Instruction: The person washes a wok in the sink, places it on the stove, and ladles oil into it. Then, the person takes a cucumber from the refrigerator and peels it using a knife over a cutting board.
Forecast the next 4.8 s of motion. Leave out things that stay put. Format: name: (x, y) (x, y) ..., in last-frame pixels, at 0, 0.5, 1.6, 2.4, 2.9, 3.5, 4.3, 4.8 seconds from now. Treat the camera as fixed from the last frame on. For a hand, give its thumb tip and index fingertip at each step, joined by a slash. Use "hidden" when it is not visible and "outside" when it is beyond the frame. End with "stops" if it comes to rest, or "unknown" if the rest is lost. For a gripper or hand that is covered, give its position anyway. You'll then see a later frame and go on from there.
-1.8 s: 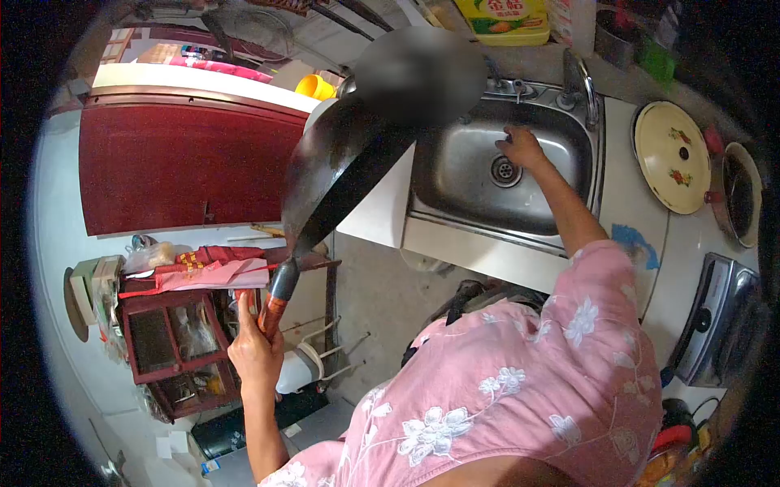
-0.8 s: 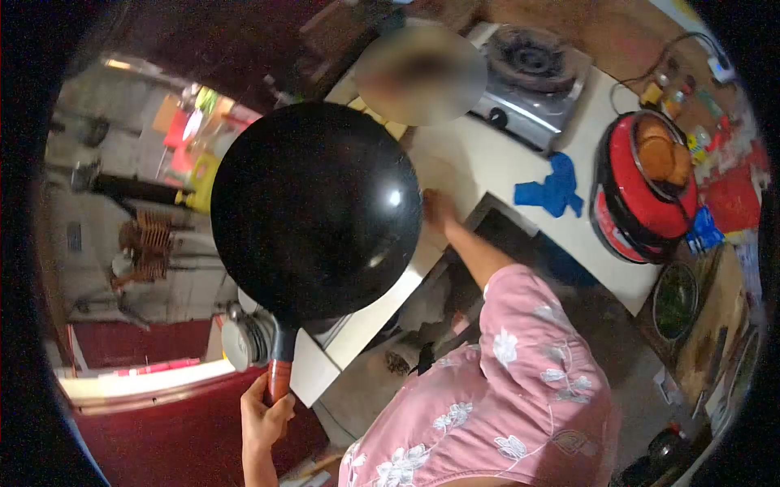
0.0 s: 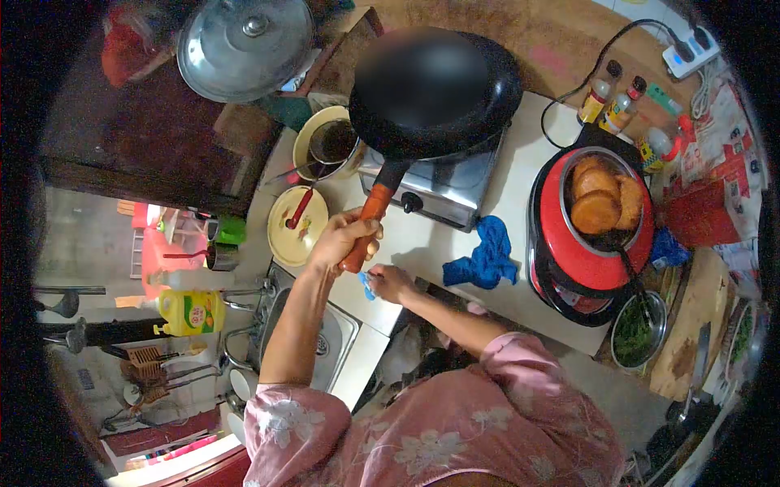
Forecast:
blue towel: (484, 258) (484, 258) (390, 364) (380, 339) (408, 287) (364, 335) (420, 301) (394, 320)
left hand: (376, 223)/(381, 215) (311, 240)/(325, 233) (355, 345)/(362, 325) (339, 311)/(350, 290) (348, 315)/(367, 296) (334, 360)/(337, 336) (403, 327)/(412, 316) (376, 315)/(390, 310)
right hand: (368, 278)/(370, 278) (405, 270)/(406, 248) (374, 344)/(371, 346) (358, 349)/(357, 347) (364, 317)/(371, 317) (353, 356)/(344, 327) (417, 311)/(412, 302) (511, 322)/(520, 305)

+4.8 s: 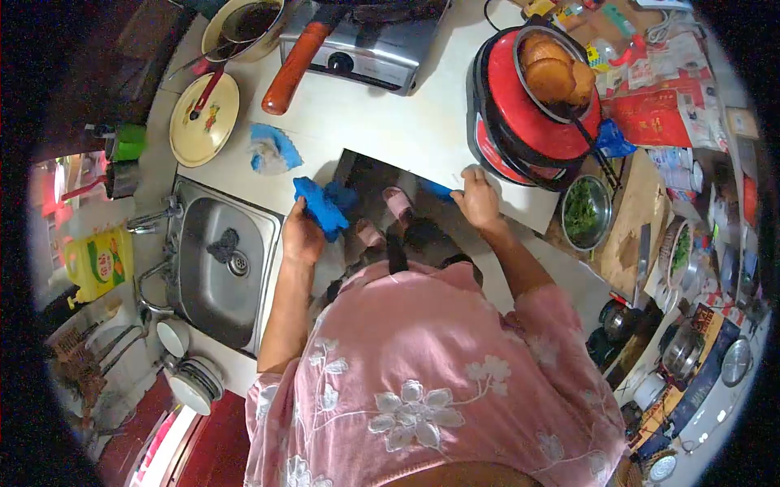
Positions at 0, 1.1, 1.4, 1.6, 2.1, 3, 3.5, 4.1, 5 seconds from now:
black wok with orange handle: (372, 5) (372, 5) (372, 5) (372, 5) (372, 5) (372, 5) (372, 5) (372, 5) outside
blue towel: (323, 205) (352, 150) (374, 121) (317, 113) (334, 168) (288, 306) (286, 261) (283, 141) (284, 141)
left hand: (303, 196)/(318, 188) (364, 140)/(355, 129) (397, 139)/(390, 120) (341, 116)/(338, 96) (322, 183)/(320, 171) (288, 327)/(279, 319) (286, 277)/(273, 274) (261, 133)/(248, 136) (275, 57)/(257, 29)
right hand: (457, 193)/(466, 174) (595, 227)/(607, 222) (542, 246)/(548, 236) (526, 253)/(530, 240) (506, 237)/(508, 224) (442, 243)/(442, 230) (425, 244)/(423, 233) (465, 221)/(467, 215) (480, 217)/(479, 208)

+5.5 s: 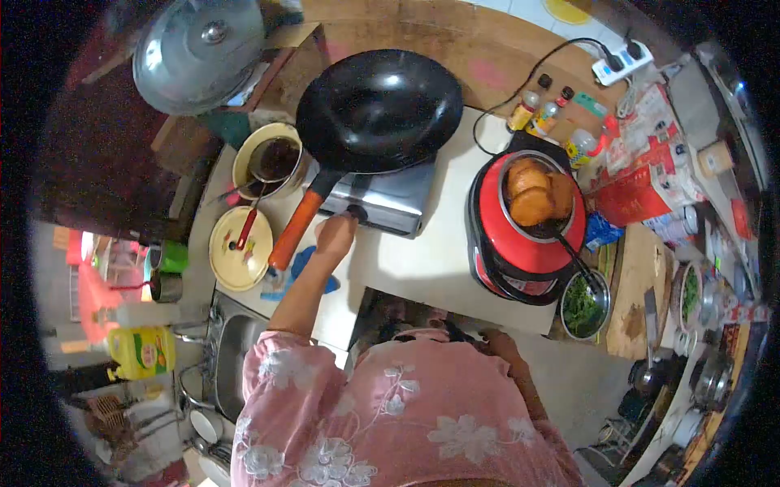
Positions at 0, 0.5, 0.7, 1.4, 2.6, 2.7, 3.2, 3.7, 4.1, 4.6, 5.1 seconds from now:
left hand: (359, 222)/(349, 221) (351, 211)/(353, 226) (350, 213)/(354, 226) (355, 220)/(346, 223) (361, 235)/(362, 242) (373, 246)/(371, 246) (301, 238)/(283, 210) (288, 235)/(277, 213) (290, 242)/(277, 218) (273, 293)/(256, 281) (214, 240)/(206, 240)
right hand: (477, 344)/(480, 331) (473, 345)/(477, 335) (474, 345)/(476, 335) (482, 359)/(487, 349) (491, 356)/(493, 355) (494, 350)/(493, 347) (482, 336)/(483, 328) (480, 344)/(485, 341) (474, 339)/(480, 336) (468, 339)/(475, 336) (461, 340)/(469, 337)

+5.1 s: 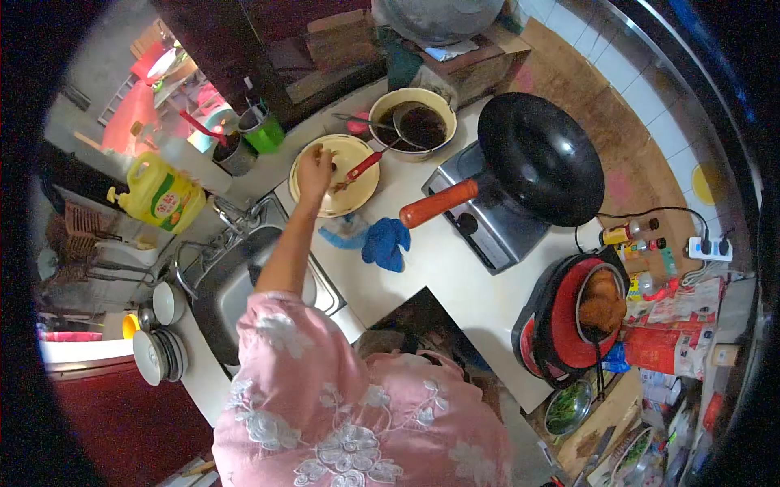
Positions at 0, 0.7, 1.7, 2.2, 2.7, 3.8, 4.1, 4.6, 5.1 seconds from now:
metal ladle: (373, 123) (385, 120) (388, 108) (396, 98) (401, 126) (403, 115) (401, 122) (391, 142) (394, 138)
red-handled wire strainer: (389, 146) (389, 146) (389, 146) (389, 146) (389, 146) (379, 134) stops
left hand: (328, 151)/(316, 144) (343, 105)/(345, 111) (373, 121)/(376, 115) (370, 114)/(375, 105) (365, 125)/(372, 127) (348, 117)/(357, 117) (359, 127)/(365, 126) (373, 154)/(375, 144) (383, 138)/(381, 133)
right hand: (479, 380)/(484, 381) (471, 384)/(475, 388) (452, 385)/(455, 389) (460, 381)/(461, 387) stops

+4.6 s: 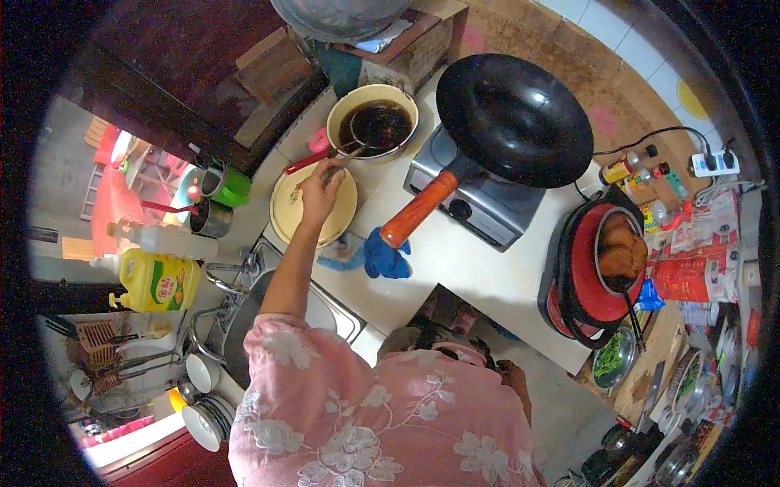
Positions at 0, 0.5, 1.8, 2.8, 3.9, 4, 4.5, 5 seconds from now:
left hand: (340, 172)/(339, 161) (345, 152)/(342, 147) (322, 187)/(326, 164) (440, 235)/(414, 203) (567, 387)/(568, 377) (572, 390)/(575, 379) (601, 446)/(604, 437) (613, 455)/(614, 449)
right hand: (498, 367)/(501, 372) (497, 367)/(500, 372) (494, 366)/(496, 356) (549, 378)/(549, 369) (518, 416)/(521, 413) (540, 420)/(542, 415) (578, 466)/(578, 462) (568, 468)/(567, 465)

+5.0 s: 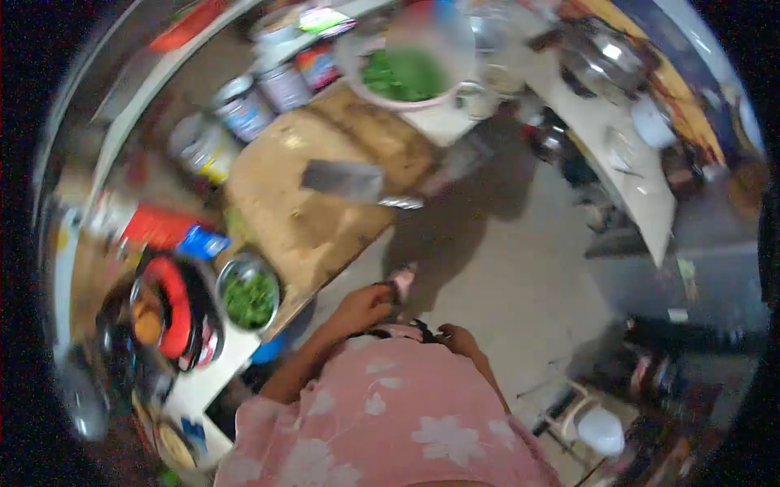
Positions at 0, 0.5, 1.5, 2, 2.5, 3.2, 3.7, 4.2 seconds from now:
grey refrigerator door: (695, 286) (695, 286) (695, 286) (732, 267) (746, 287) (709, 359) (674, 369) (718, 349)
left hand: (388, 308)/(389, 294) (463, 252)/(467, 243) (631, 275)/(627, 269) (657, 256)/(654, 250) (655, 266)/(651, 265) (698, 280)/(696, 278) (718, 275)/(722, 273) (714, 269)/(714, 271)
right hand: (436, 339)/(441, 329) (513, 298)/(515, 296) (709, 263)/(715, 256) (722, 249)/(723, 246) (719, 281)/(721, 277) (687, 388)/(683, 392) (631, 430)/(626, 432) (670, 337)/(668, 337)

